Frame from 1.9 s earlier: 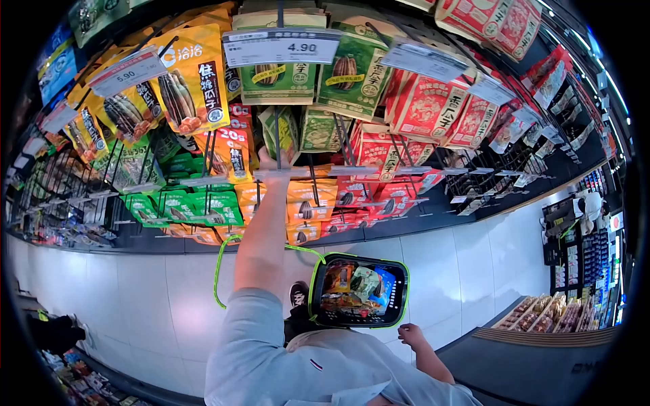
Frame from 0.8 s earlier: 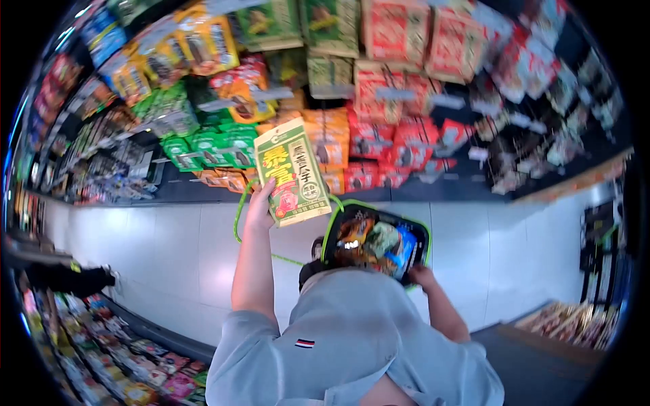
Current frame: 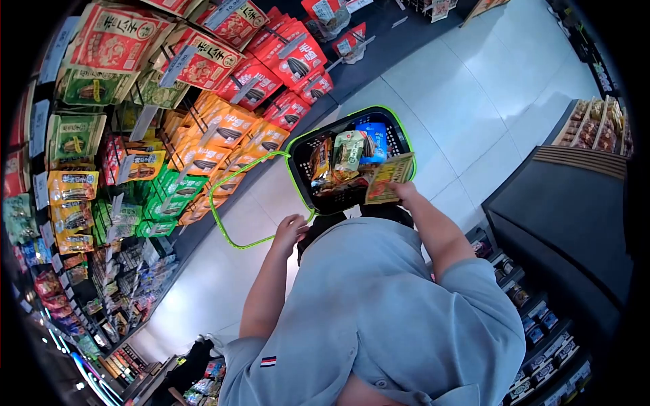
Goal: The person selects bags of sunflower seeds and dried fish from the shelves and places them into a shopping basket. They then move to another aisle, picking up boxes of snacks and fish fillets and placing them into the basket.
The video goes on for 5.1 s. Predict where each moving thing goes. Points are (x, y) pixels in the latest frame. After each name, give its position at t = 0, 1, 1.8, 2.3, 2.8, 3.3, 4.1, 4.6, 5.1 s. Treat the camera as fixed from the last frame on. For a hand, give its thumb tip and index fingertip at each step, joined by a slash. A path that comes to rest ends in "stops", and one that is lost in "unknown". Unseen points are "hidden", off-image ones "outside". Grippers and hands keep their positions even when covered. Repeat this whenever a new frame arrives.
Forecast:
green seed bag with yellow and pink print: (391, 178) (375, 143) stops
pale green sunflower seed bag: (162, 89) (162, 89) (162, 89) (162, 99) (171, 138) (278, 186) (356, 176) (330, 186) hidden
left hand: (302, 217)/(302, 216) (286, 243)/(284, 242) (157, 101)/(144, 110) (162, 102)/(163, 102) (160, 150)/(164, 140) (266, 192)/(275, 181) (292, 279)/(293, 280) (297, 268)/(295, 267) (248, 203)/(248, 203)
right hand: (387, 184)/(388, 184) (393, 194)/(397, 197) (366, 199)/(371, 197) (366, 206)/(373, 204) (371, 191)/(377, 189) (314, 176)/(309, 187) (358, 178)/(360, 176) (344, 192)/(347, 190) (394, 190)/(397, 191)

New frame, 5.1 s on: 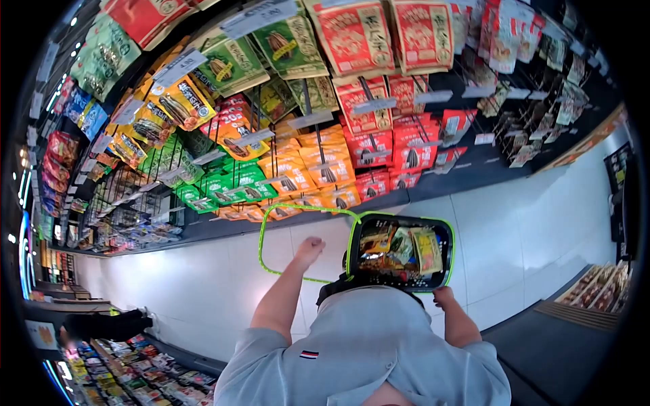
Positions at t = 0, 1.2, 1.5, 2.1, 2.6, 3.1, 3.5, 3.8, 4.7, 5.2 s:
dark green sunflower seed bag: (288, 46) (299, 51) (290, 67) (324, 155) (406, 271) (435, 279) (399, 268) (396, 260) (405, 261) (405, 261)
left hand: (325, 244)/(321, 242) (291, 56)/(283, 60) (269, 71)/(268, 67) (302, 184)/(306, 169) (399, 277)/(396, 277) (320, 313)/(312, 309) (324, 336)/(315, 332) (315, 336)/(307, 332) (298, 158)/(297, 154) (235, 65)/(206, 75)
right hand: (432, 292)/(434, 294) (431, 286)/(433, 286) (433, 289)/(434, 289) (433, 272)/(433, 278) (423, 283)/(418, 277) (442, 289)/(447, 286) (428, 276)/(426, 272) (422, 265)/(420, 258) (435, 287)/(438, 287) (427, 284)/(430, 284)

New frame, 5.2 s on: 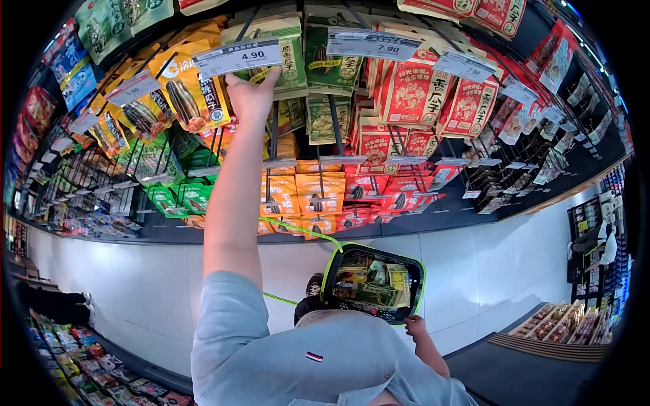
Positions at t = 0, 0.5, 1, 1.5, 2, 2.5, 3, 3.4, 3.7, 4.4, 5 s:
dark green sunflower seed bag: (378, 294) (378, 294) (378, 294) (378, 294) (378, 294) (371, 291) (388, 298) (388, 283) (384, 278) stops
green sunflower seed bag: (272, 67) (285, 84) (286, 175) (387, 299) (406, 282) (406, 279) (406, 279) (406, 279) (406, 279) (406, 279) hidden
left hand: (276, 72)/(235, 72) (266, 88)/(270, 85) (282, 193)/(275, 174) (386, 304)/(382, 303) (335, 340)/(329, 341) (337, 346)/(330, 346) (335, 346)/(328, 346) (331, 351)/(324, 350) (327, 355)/(319, 355) (284, 324)/(276, 321) (244, 271)/(229, 265)
right hand: (404, 320)/(406, 319) (408, 320)/(408, 322) (404, 321)/(406, 319) (400, 308)/(393, 303) (412, 286)/(409, 287) (394, 288)/(396, 290) (405, 300)/(405, 300) (404, 288)/(403, 288) (399, 279)/(399, 279) (390, 322)/(393, 322) (355, 368)/(358, 370)

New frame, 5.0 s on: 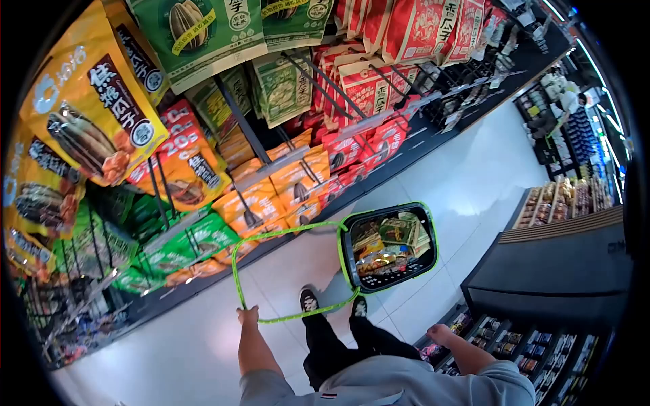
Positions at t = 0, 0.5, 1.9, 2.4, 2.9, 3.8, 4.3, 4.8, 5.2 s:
black shopping basket with green handle: (389, 247) (391, 247) (441, 224) (447, 199) (450, 189) stops
left hand: (257, 307)/(237, 309) (256, 314)/(259, 321) (447, 310)/(443, 308) (445, 237)/(442, 238) (389, 213)/(385, 218) (418, 252)/(414, 258) (400, 140)/(384, 147) (352, 104)/(328, 106) (361, 105)/(338, 108)
right hand: (425, 335)/(428, 334) (410, 331)/(411, 329) (462, 304)/(460, 305) (452, 265)/(447, 266) (475, 252)/(472, 253) (483, 211)/(483, 213) (484, 197)/(479, 197) (491, 218)/(488, 219) (489, 213)/(487, 215)

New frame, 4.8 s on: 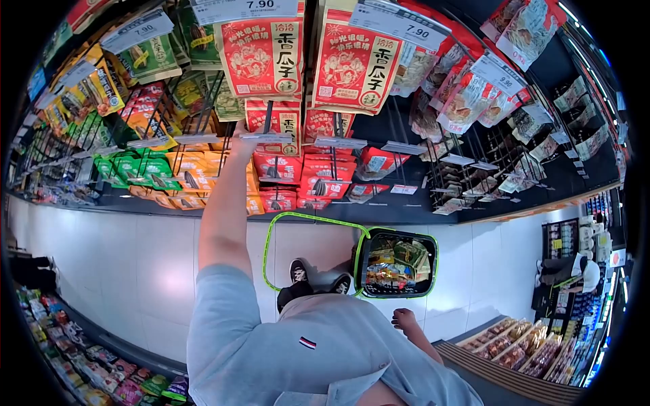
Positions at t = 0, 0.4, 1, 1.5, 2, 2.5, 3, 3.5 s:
red and tan sunflower seed bag: (261, 58) (261, 58) (261, 58) (269, 58) (253, 115) (347, 229) (391, 268) (400, 292)
left hand: (266, 126)/(255, 121) (266, 128)/(254, 125) (230, 89)/(208, 76) (267, 74)/(248, 65) (218, 125)/(234, 110) (343, 246)/(332, 224) (368, 276)/(356, 274) (320, 307)/(307, 299)
right hand: (395, 313)/(392, 313) (392, 307)/(392, 307) (397, 300)/(397, 300) (401, 306)/(400, 306) (401, 300)/(400, 301) (402, 270)/(391, 271) (398, 282)/(393, 277) (401, 298)/(400, 296)

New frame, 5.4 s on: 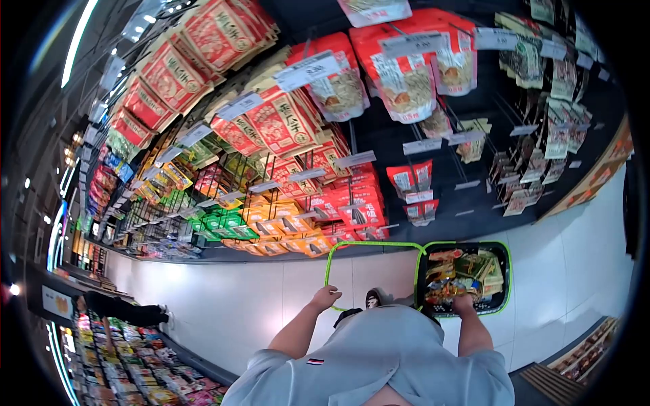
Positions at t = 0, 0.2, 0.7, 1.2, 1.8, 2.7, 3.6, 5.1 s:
large red and tan sunflower seed bag: (178, 73) (178, 73) (178, 73) (178, 73) (177, 79) (157, 94) (256, 214) (482, 299)
left hand: (341, 295)/(336, 291) (340, 286)/(337, 283) (321, 306)/(317, 313) (317, 303)/(315, 309) (311, 323)/(312, 328) (315, 318)/(316, 322) (324, 323)/(325, 325) (342, 328)/(337, 323)
right hand: (453, 303)/(454, 302) (443, 299)/(443, 301) (438, 309)/(439, 309) (310, 196)/(308, 180) (179, 87)/(200, 69) (153, 95)/(165, 85) (269, 221)/(284, 202) (452, 309)/(451, 313)

